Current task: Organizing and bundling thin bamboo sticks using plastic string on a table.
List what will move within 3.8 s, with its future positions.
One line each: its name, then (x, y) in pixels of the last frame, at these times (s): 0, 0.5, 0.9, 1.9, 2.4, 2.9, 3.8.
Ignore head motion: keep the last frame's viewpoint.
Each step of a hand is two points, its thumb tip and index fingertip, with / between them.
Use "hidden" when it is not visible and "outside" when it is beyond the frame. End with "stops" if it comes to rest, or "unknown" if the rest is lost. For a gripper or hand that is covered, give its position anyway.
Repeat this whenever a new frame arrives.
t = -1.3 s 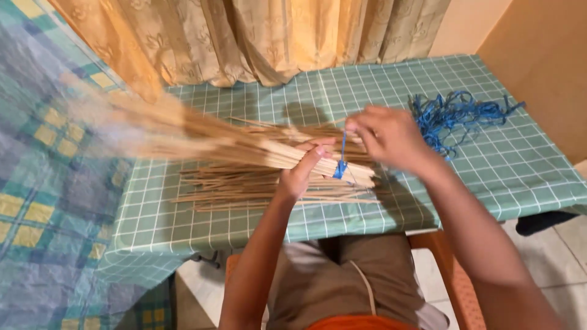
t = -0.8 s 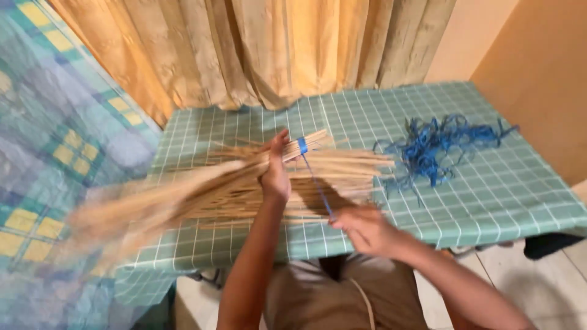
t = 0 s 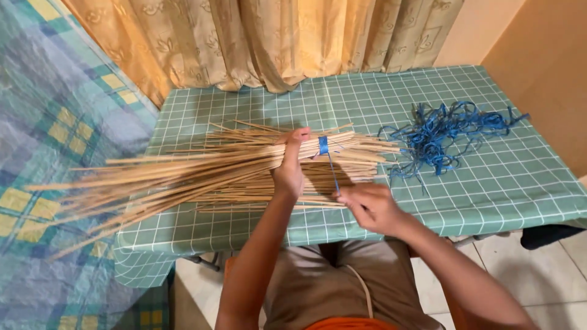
bundle of thin bamboo sticks: (206, 171) (227, 133) (198, 164) (193, 149) (197, 173) (208, 194) (207, 196)
blue plastic string strand: (327, 154) (341, 188) (326, 166) (307, 158) (319, 176) (318, 184) (333, 180)
left hand: (298, 134)/(307, 130) (329, 162)/(333, 169) (304, 149)/(309, 157) (288, 154)/(287, 157) (306, 159)/(304, 160) (303, 176)/(283, 153) (309, 175)/(293, 153)
right hand: (345, 191)/(342, 201) (339, 168)/(335, 169) (349, 203)/(352, 208) (327, 169)/(324, 171) (315, 160)/(312, 160) (315, 169)/(311, 169) (333, 158)/(330, 163)

